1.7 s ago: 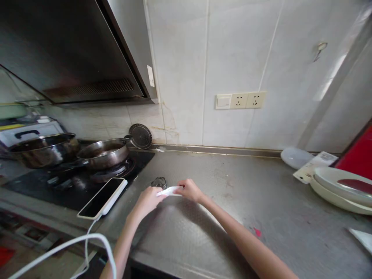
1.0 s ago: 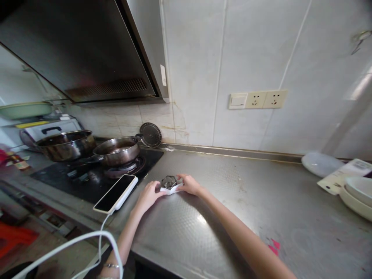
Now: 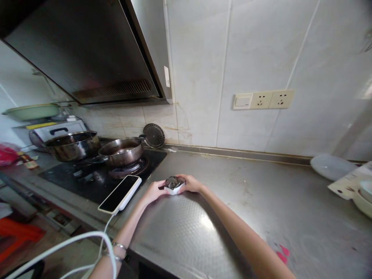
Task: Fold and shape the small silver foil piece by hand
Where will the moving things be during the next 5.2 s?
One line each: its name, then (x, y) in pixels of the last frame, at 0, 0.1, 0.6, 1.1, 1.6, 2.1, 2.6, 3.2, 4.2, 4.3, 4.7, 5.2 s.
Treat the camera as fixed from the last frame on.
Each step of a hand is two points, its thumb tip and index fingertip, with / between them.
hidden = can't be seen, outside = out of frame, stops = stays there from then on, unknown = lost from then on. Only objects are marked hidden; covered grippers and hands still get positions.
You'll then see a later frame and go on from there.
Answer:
small clear glass cup: (173, 184) (173, 183) (206, 179) (241, 192) (243, 193) (245, 193) (249, 194) (252, 201) (252, 201) (252, 201) (252, 201) (241, 192)
small folded white tissue: (174, 191) (174, 191) (205, 187) (237, 199) (237, 200) (236, 200) (236, 200) (239, 204) (236, 189) (236, 189) (239, 189) (238, 194)
left hand: (169, 192)/(172, 183) (169, 192)/(173, 182) (200, 189)/(203, 178) (231, 199)/(235, 189) (231, 200)/(233, 187) (231, 200)/(233, 187) (232, 201)/(233, 188) (230, 208)/(223, 179) (236, 188)/(235, 189) (236, 189)/(234, 190) (234, 185)/(233, 193) (240, 208)/(226, 179)
right hand: (178, 195)/(173, 177) (178, 195)/(174, 177) (211, 192)/(205, 172) (244, 205)/(238, 183) (243, 205)/(238, 183) (243, 206)/(237, 184) (243, 206)/(237, 184) (252, 205)/(253, 204) (244, 193)/(238, 188) (241, 193)/(239, 190) (243, 188)/(240, 190) (247, 198)/(240, 200)

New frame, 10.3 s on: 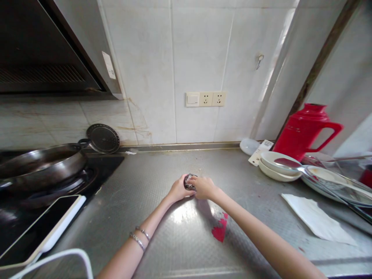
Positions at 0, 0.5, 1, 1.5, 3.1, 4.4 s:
small clear glass cup: (189, 182) (190, 182) (191, 183) (185, 180) (184, 178) (178, 180)
small folded white tissue: (190, 183) (190, 183) (191, 181) (188, 182) (185, 179) (181, 180)
left hand: (195, 194)/(190, 175) (195, 194)/(190, 176) (196, 195)/(190, 174) (179, 167)/(186, 172) (181, 168)/(186, 173) (176, 168)/(182, 171)
right hand: (196, 194)/(188, 186) (198, 193)/(188, 187) (198, 191)/(195, 190) (197, 186)/(193, 189) (200, 189)/(185, 179) (193, 182)/(186, 183)

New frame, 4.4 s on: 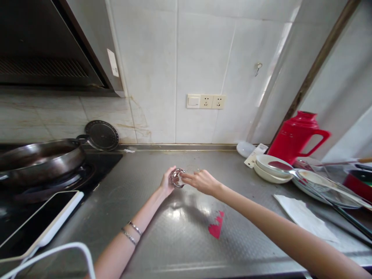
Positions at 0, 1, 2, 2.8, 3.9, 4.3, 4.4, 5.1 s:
small clear glass cup: (177, 178) (180, 175) (179, 179) (184, 182) (183, 186) (185, 180) (184, 180) (183, 183)
small folded white tissue: (180, 179) (181, 178) (179, 182) (188, 182) (186, 189) (186, 182) stops
left hand: (176, 167)/(182, 170) (171, 165)/(182, 167) (174, 167)/(179, 171) (183, 171)/(188, 176) (178, 168)/(191, 177) (181, 169)/(188, 172) (181, 169)/(188, 171) (177, 168)/(187, 171)
right hand: (192, 181)/(185, 182) (182, 185)/(181, 183) (178, 193)/(174, 190) (193, 186)/(193, 186) (193, 193)/(192, 194) (194, 189)/(190, 188) (190, 193)/(185, 189) (192, 192)/(188, 192)

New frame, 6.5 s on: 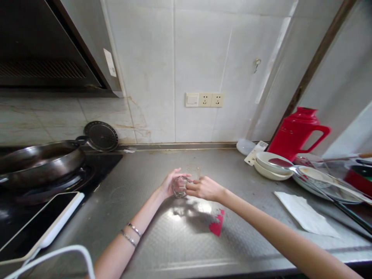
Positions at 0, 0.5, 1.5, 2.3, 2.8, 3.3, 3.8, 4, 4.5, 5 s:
right hand: (190, 191)/(188, 193) (188, 192)/(181, 189) (193, 185)/(191, 188) (187, 191)/(184, 190) (193, 187)/(188, 190) (183, 194)/(181, 193) (191, 191)/(193, 194) (193, 189)/(191, 192) (183, 195)/(177, 192) (193, 191)/(190, 194)

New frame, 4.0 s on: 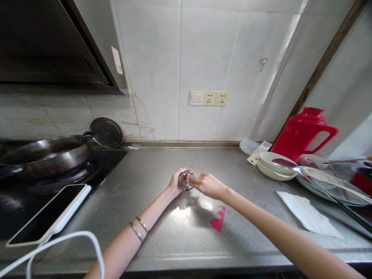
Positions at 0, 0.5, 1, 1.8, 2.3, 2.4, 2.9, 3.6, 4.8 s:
small clear glass cup: (186, 181) (184, 178) (186, 184) (182, 175) (184, 175) (185, 175) (185, 172) (187, 174) (185, 175)
left hand: (185, 169)/(191, 171) (180, 168)/(185, 169) (186, 169)/(193, 175) (179, 167)/(183, 168) (178, 161)/(189, 169) (180, 161)/(190, 169) (183, 163)/(186, 167) (179, 162)/(189, 167) (180, 166)/(188, 170)
right hand: (196, 185)/(193, 188) (185, 191)/(180, 188) (195, 187)/(193, 190) (180, 187)/(178, 187) (191, 183)/(185, 182) (192, 182)/(187, 181) (188, 185)/(183, 179) (189, 184)/(185, 182) (184, 185)/(183, 186)

